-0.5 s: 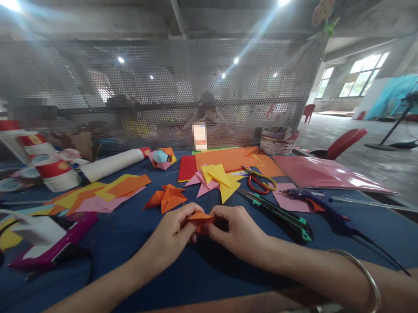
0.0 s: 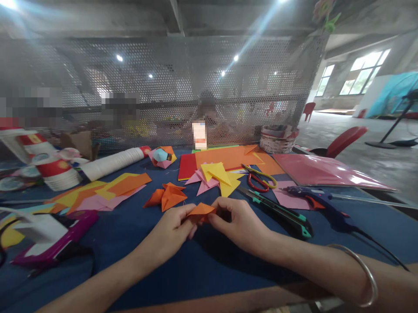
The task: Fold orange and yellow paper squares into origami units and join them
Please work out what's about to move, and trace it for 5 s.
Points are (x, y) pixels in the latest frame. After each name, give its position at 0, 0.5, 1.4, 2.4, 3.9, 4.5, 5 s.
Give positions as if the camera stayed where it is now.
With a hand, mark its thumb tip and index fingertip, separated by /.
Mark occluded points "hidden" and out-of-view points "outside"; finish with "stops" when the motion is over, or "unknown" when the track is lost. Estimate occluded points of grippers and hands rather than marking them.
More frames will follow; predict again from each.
left hand: (200, 215)/(199, 226) (199, 221)/(199, 230) (191, 216)/(187, 232) (203, 213)/(198, 221) (199, 214)/(202, 218) stops
right hand: (212, 216)/(212, 223) (210, 222)/(212, 227) (217, 218)/(215, 221) (213, 218)/(207, 204) (211, 219)/(215, 228) (212, 217)/(206, 221) (212, 215)/(200, 210)

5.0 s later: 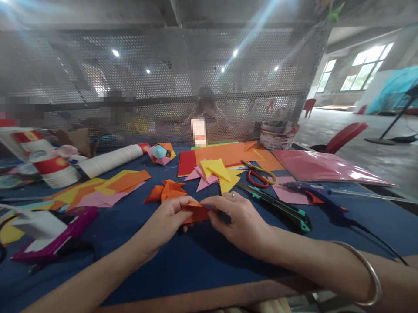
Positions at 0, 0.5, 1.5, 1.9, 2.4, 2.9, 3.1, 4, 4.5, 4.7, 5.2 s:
orange folded origami unit: (197, 213) (194, 212) (197, 222) (193, 223) (193, 224) (189, 221) (189, 216) (198, 218) (169, 191) (172, 192) (168, 185)
left hand: (198, 210)/(201, 212) (201, 219)/(203, 215) (203, 210)/(200, 223) (203, 210)/(200, 225) (203, 208)/(195, 220) (199, 201)/(189, 214) (201, 199)/(195, 212) (201, 216)/(204, 204) (170, 183)/(170, 185) (173, 186)/(171, 185) (172, 181)/(169, 171)
right hand: (211, 211)/(200, 206) (212, 217)/(198, 211) (205, 212)/(215, 227) (201, 220)/(211, 229) (205, 220)/(211, 223) (206, 211)/(212, 223) (207, 211)/(209, 213) (217, 210)/(209, 210) stops

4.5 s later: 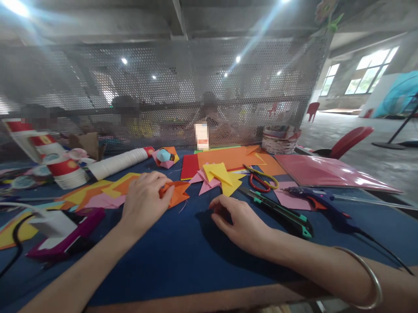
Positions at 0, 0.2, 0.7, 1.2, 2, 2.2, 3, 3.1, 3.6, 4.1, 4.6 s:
yellow origami paper square: (220, 173) (220, 173) (220, 173) (222, 176) (218, 170) (226, 158) (195, 202) (195, 202) (196, 204) (197, 211) (192, 226)
left hand: (174, 187)/(174, 189) (176, 189)/(174, 188) (175, 184)/(173, 175) (186, 205)/(201, 195) (202, 216)/(203, 216) (197, 205)/(197, 199) (197, 192)/(203, 194) (197, 193)/(203, 194) (193, 191)/(202, 195) (197, 208)/(200, 203) (198, 200)/(195, 205)
right hand: (217, 215)/(211, 211) (217, 215)/(210, 212) (217, 215)/(211, 214) (224, 186)/(224, 179) (222, 172)/(223, 167) (226, 165)/(228, 159) (216, 209)/(217, 218) (216, 210)/(217, 218) (217, 210)/(216, 219) (218, 213)/(214, 221) (213, 214)/(207, 188)

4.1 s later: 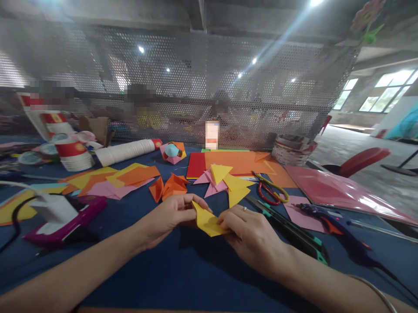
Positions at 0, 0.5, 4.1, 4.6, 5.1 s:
yellow origami paper square: (209, 222) (202, 238) (211, 220) (214, 217) (215, 220)
left hand: (206, 215)/(208, 209) (208, 206)/(202, 211) unknown
right hand: (227, 224)/(221, 233) (222, 224)/(218, 195) (227, 229)/(229, 232) stops

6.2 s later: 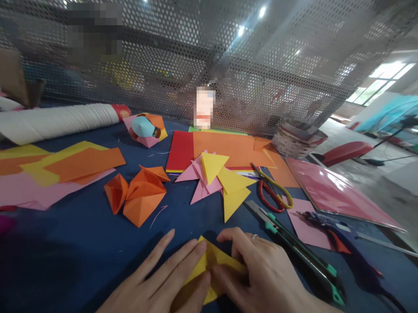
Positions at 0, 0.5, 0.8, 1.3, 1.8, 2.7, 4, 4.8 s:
yellow origami paper square: (209, 265) (206, 270) (207, 271) (207, 273) (207, 271) (201, 268) (199, 280) (203, 283)
left hand: (193, 302)/(208, 274) (186, 302)/(218, 293) (184, 300)/(214, 293) (183, 300)/(212, 291) (181, 293)/(211, 291) outside/(217, 293) outside/(155, 305) unknown
right hand: (225, 262)/(221, 245) (232, 270)/(229, 233) (231, 272)/(233, 235) (261, 253)/(243, 246) (243, 269)/(250, 273) (238, 301)/(214, 285) (243, 298)/(210, 288) outside/(208, 311)

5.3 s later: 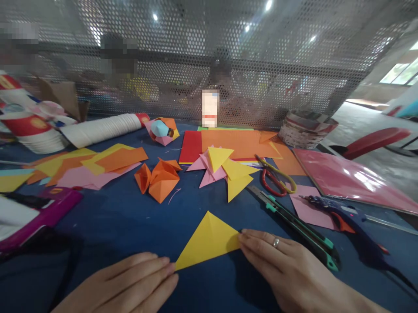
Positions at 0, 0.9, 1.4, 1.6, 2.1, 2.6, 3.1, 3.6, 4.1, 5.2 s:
yellow origami paper square: (208, 240) (202, 250) (206, 260) (208, 245) (206, 273) (208, 255) (208, 263) (210, 269) (210, 272) (208, 236)
right hand: (273, 260)/(238, 249) (217, 243)/(202, 206) (213, 234)/(205, 203) (219, 220)/(209, 203) (215, 222)/(219, 223) (228, 211)/(230, 214) (227, 214)/(230, 218) (228, 218)/(231, 223) (225, 226)/(228, 224) (218, 241)/(223, 191)

